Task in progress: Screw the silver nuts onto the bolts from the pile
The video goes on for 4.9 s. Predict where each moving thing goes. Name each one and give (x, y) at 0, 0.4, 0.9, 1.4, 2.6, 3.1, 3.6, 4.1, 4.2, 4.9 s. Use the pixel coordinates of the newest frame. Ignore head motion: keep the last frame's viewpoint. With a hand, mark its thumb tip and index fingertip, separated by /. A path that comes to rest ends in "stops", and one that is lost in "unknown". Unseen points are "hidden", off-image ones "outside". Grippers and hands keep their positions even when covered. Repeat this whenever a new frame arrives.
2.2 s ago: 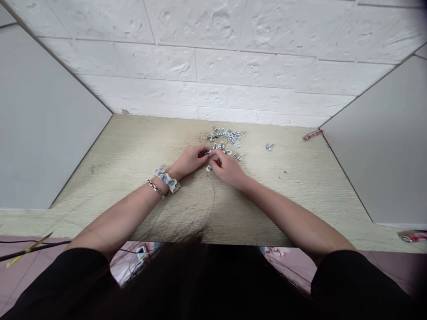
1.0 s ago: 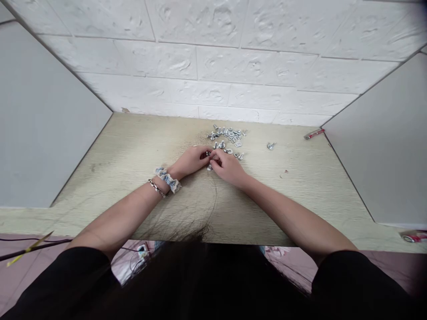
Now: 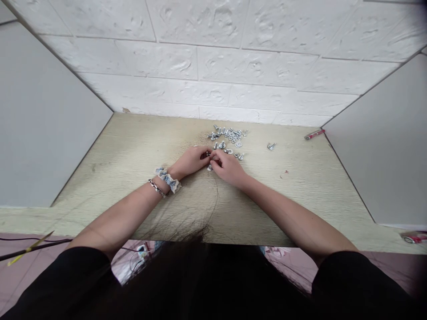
left hand: (210, 158)/(214, 158) (210, 154)/(213, 154) (213, 156)/(214, 154) (211, 156)/(214, 154) (211, 153)/(212, 149) (208, 150)/(209, 146) (210, 153)/(214, 147) (212, 154)/(216, 152) (213, 154)/(215, 150) (209, 150)/(210, 146)
right hand: (212, 163)/(209, 160) (213, 162)/(208, 148) (216, 156)/(213, 153) (214, 157)/(214, 159) (215, 158)/(211, 146) (214, 159)/(207, 150) (215, 159)/(212, 142) (214, 161)/(210, 141) (213, 161)/(210, 141) (214, 159)/(208, 145)

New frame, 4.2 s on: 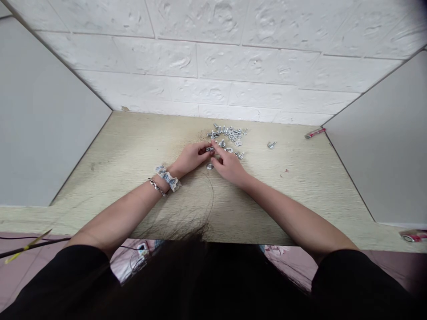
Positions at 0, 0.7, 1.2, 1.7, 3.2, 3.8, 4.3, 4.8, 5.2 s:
right hand: (213, 160)/(210, 140) (214, 158)/(207, 144) (217, 155)/(210, 148) (213, 159)/(211, 140) (212, 162)/(206, 149) (212, 162)/(206, 148) (213, 162)/(204, 144) stops

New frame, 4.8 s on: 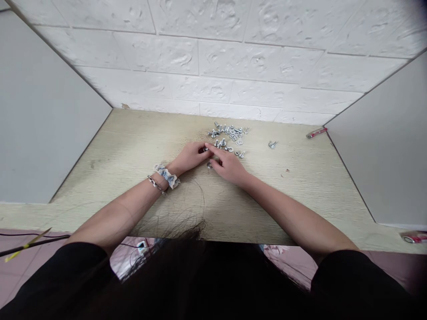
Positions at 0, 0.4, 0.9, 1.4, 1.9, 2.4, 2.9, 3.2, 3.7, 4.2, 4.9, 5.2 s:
left hand: (211, 152)/(213, 153) (210, 150)/(212, 154) (210, 150)/(213, 154) (213, 149)/(217, 145) (208, 140)/(215, 143) (215, 152)/(217, 139) (210, 141)/(211, 136) (216, 152)/(217, 142) (214, 158)/(214, 133) (213, 148)/(212, 133) (215, 156)/(218, 143) (216, 161)/(220, 145)
right hand: (212, 161)/(203, 144) (212, 161)/(203, 144) (212, 161)/(203, 144) (212, 160)/(206, 144) (212, 161)/(205, 145) (211, 163)/(203, 148) (214, 158)/(207, 157) (212, 160)/(208, 144) (209, 166)/(203, 144) (211, 160)/(204, 153) (211, 160)/(206, 155) (209, 163)/(202, 153)

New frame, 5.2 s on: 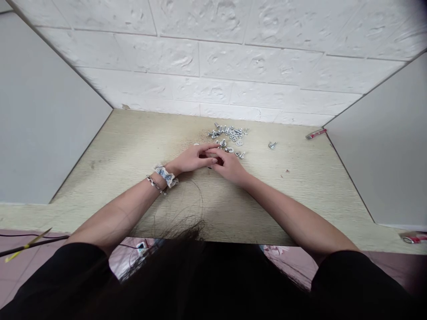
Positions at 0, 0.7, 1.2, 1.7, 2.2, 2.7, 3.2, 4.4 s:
left hand: (216, 162)/(220, 146) (214, 148)/(214, 136) (216, 156)/(219, 144) (216, 159)/(220, 151) (216, 159)/(219, 156) (216, 157)/(220, 152) (212, 145)/(216, 144) (216, 158)/(216, 157)
right hand: (209, 164)/(202, 153) (211, 159)/(205, 153) (211, 157)/(212, 153) (210, 163)/(203, 154) (211, 163)/(202, 158) (211, 162)/(202, 155) (211, 161)/(206, 151) (213, 162)/(206, 159)

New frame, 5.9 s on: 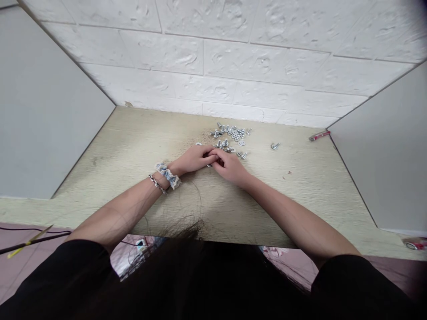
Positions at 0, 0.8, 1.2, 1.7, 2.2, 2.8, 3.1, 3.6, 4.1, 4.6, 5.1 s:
left hand: (217, 157)/(216, 161) (217, 157)/(216, 161) (217, 157)/(217, 160) (217, 157)/(216, 161) (217, 158)/(215, 161) (217, 157)/(213, 161) (216, 157)/(214, 161) (217, 157)/(216, 161) (217, 157)/(215, 161) (218, 155)/(218, 157) (213, 143)/(216, 142)

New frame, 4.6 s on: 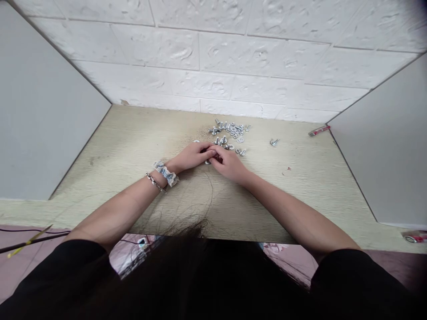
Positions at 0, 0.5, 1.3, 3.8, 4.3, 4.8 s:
left hand: (216, 153)/(217, 155) (210, 140)/(214, 139) (216, 153)/(216, 137) (208, 140)/(210, 144) stops

